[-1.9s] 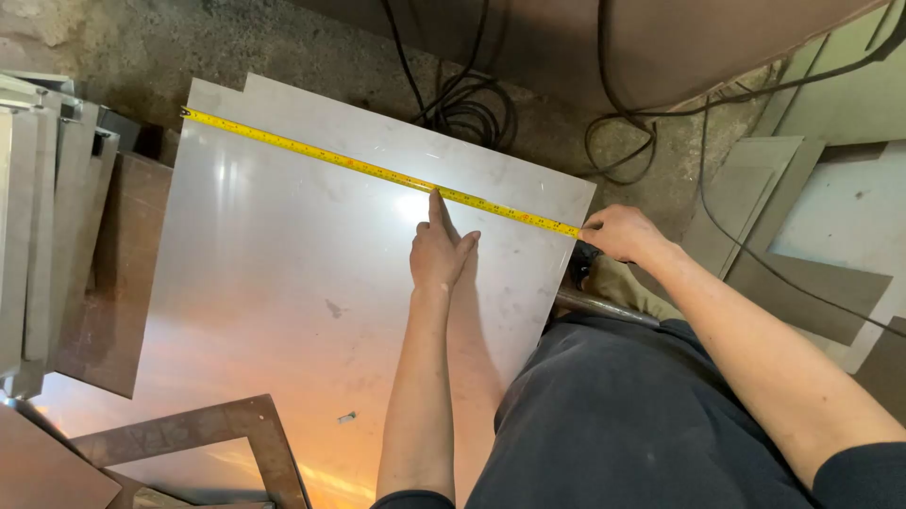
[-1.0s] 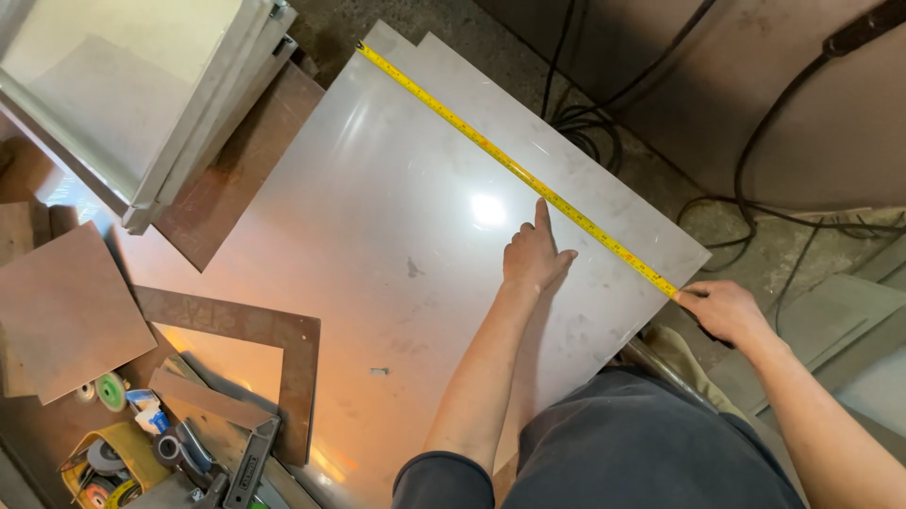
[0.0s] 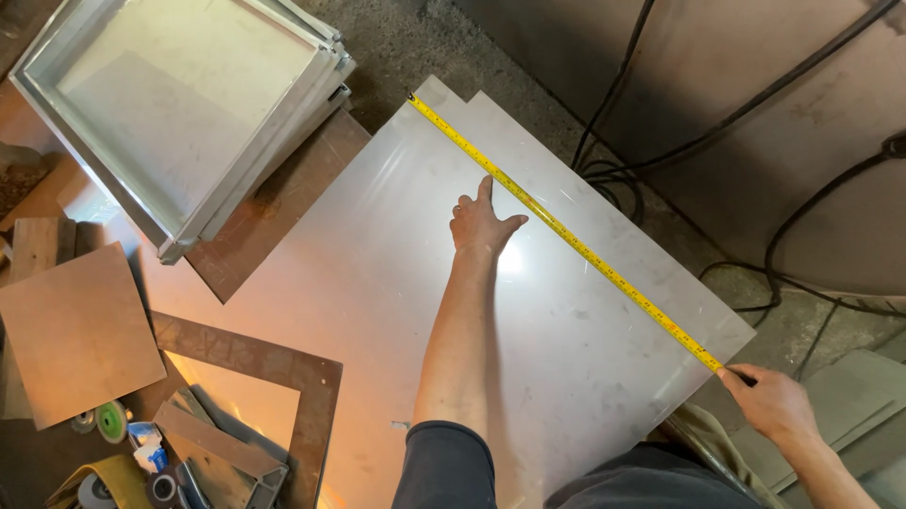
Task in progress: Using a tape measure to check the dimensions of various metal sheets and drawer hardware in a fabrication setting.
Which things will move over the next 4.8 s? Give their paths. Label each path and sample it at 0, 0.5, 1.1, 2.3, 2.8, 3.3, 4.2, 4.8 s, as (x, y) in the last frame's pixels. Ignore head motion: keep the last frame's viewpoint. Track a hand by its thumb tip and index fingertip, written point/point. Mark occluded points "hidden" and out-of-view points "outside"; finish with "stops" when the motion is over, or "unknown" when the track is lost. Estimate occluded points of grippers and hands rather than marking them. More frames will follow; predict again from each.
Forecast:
yellow tape measure: (573, 242) (572, 240) (574, 241) (575, 241) (574, 240) (571, 242) (570, 241) (628, 275)
left hand: (526, 224)/(486, 177) (524, 223)/(491, 182) (524, 223)/(487, 178) (527, 222)/(500, 189) (524, 221)/(506, 194) stops
right hand: (722, 373)/(729, 373) (721, 371)/(729, 371) (719, 373)/(730, 373) (719, 372)/(729, 370) (719, 372)/(730, 371) (715, 372)/(723, 371) (714, 371)/(721, 369) (786, 431)/(793, 434)

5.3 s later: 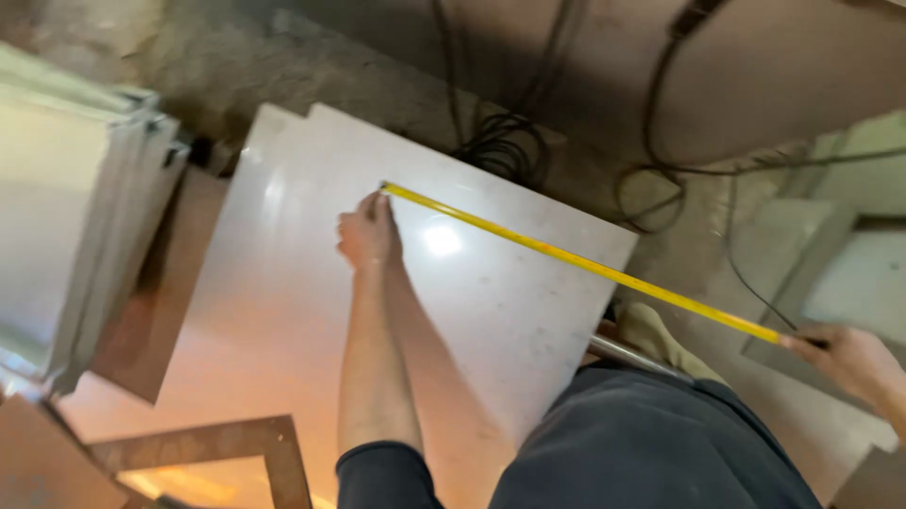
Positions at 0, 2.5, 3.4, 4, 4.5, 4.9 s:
yellow tape measure: (592, 267) (571, 267) (546, 254) (517, 241) stops
right hand: (784, 342)/(808, 346) (813, 288)/(813, 276) (680, 309)/(694, 307) (626, 284)/(630, 280) stops

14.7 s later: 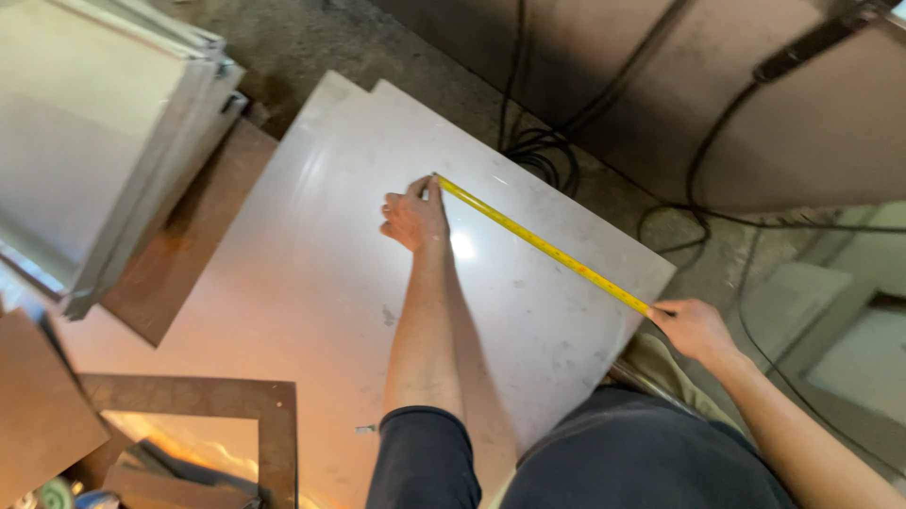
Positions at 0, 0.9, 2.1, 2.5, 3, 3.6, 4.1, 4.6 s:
yellow tape measure: (551, 250) (566, 253) (579, 264) (587, 252) (600, 264) (591, 274) (602, 297) (547, 416)
left hand: (436, 178)/(428, 181) (435, 169)/(427, 175) (421, 432)/(377, 453) (422, 436)/(380, 458) (420, 432)/(375, 427) (458, 466)/(411, 482) (460, 465)/(412, 482) (478, 462)/(427, 467)
right hand: (649, 312)/(655, 309) (689, 342)/(705, 342) (714, 357)/(725, 357) (721, 351)/(747, 344) (743, 359)/(766, 351) (739, 355)/(713, 344) (734, 380)/(743, 382) (707, 427)/(714, 419)

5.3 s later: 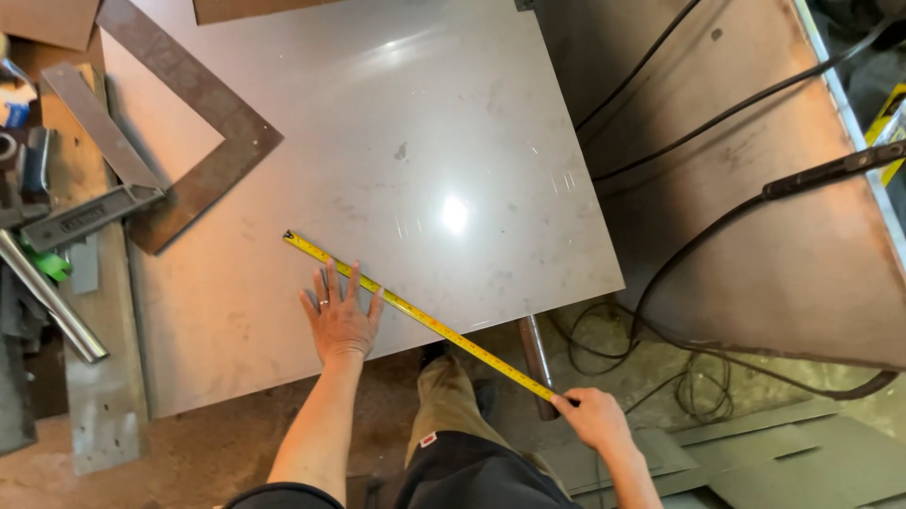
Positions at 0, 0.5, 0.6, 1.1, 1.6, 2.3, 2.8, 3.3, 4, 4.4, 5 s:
yellow tape measure: (428, 321) (433, 325) (433, 326) (430, 323) (433, 327) (430, 324) (531, 247) (539, 245) (542, 242) (534, 243) (465, 246)
right hand: (553, 398)/(564, 401) (554, 400)/(565, 402) (554, 400)/(564, 402) (554, 401)/(564, 403) (555, 402)/(564, 403) (553, 401)/(565, 404) (581, 379)/(582, 394) (579, 376)/(579, 389) (577, 374)/(575, 389) (571, 374)/(570, 389) (553, 363)/(562, 368)

